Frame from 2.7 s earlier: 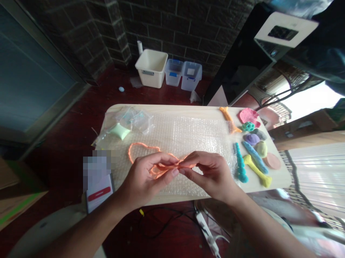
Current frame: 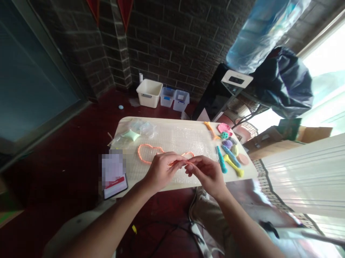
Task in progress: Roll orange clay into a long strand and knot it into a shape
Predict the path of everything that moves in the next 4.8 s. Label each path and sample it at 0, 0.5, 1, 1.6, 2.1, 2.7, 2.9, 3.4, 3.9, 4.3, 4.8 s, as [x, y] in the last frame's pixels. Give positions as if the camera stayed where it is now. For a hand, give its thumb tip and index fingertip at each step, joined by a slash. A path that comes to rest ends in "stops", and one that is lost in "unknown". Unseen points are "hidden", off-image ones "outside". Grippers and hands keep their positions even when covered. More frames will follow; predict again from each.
long orange clay strand: [160, 149] [159, 154] [165, 148] [170, 147] [173, 148] [173, 147] [173, 148] [173, 147] [172, 147] [171, 147] [177, 161]
left hand: [186, 162]/[188, 163] [189, 167]/[190, 167] [179, 161]/[181, 159] [189, 158]/[190, 160] [191, 160]/[192, 160] [189, 159]/[191, 160] [188, 159]/[190, 159] [189, 158]/[190, 159] [190, 159]/[190, 156] [188, 157]/[189, 159] [162, 136]/[163, 137]
right hand: [188, 166]/[187, 163] [190, 168]/[188, 167] [182, 159]/[182, 156] [192, 161]/[191, 160] [195, 164]/[195, 158] [192, 163]/[191, 158] [193, 161]/[191, 160] [192, 161]/[190, 160] [191, 160]/[189, 161] [190, 160]/[187, 159] [199, 151]/[198, 150]

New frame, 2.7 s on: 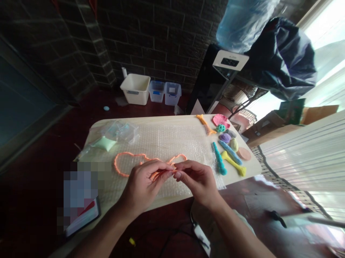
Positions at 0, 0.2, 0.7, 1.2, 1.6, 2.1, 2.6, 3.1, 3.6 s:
long orange clay strand: [149, 158] [149, 159] [149, 159] [149, 159] [147, 158] [154, 177] [141, 184] [134, 189] [137, 192]
left hand: [172, 171]/[175, 173] [171, 171]/[174, 171] [172, 171]/[174, 170] [174, 171]/[175, 166] [172, 169]/[174, 170] [129, 147]/[135, 147] [36, 155]/[39, 156] outside [27, 237]/[50, 229]
right hand: [175, 177]/[175, 171] [176, 175]/[174, 173] [176, 175]/[174, 173] [175, 172]/[174, 173] [174, 173]/[171, 171] [189, 154]/[188, 152] [157, 179]/[154, 166] [146, 183]/[142, 175] [151, 177]/[148, 174]

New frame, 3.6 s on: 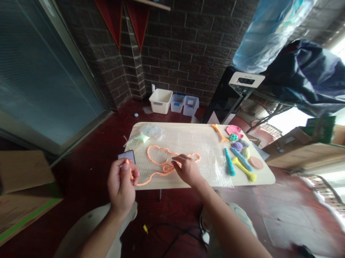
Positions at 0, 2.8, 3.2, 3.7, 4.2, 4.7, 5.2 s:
long orange clay strand: [166, 166] [184, 165] [204, 188] [204, 204] [199, 187] [209, 182] [237, 212]
left hand: [128, 163]/[132, 166] outside outside outside outside [212, 79]/[206, 81] [247, 156]/[236, 147]
right hand: [173, 163]/[170, 161] outside outside outside [241, 119]/[241, 116] [228, 162]/[229, 158] [246, 153]/[231, 143]

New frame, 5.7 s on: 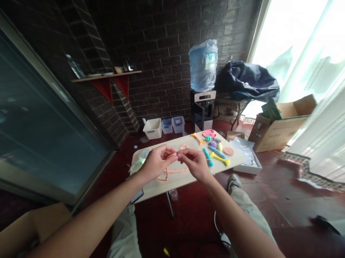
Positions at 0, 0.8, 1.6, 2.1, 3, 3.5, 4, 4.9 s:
long orange clay strand: [176, 171] [173, 147] [177, 148] [177, 150] [170, 158] [173, 161] [177, 150] [178, 150]
left hand: [179, 156]/[176, 154] [171, 162]/[172, 162] [171, 161]/[172, 162] [170, 164]/[171, 164] [173, 162]/[173, 156] [164, 156]/[166, 157] [171, 163]/[172, 156] [170, 161]/[171, 162]
right hand: [177, 155]/[176, 156] [173, 162]/[171, 165] [172, 162]/[171, 162] [170, 164]/[169, 164] [172, 155]/[172, 154] [177, 150]/[179, 149] [173, 162]/[172, 162] [172, 161]/[171, 161]

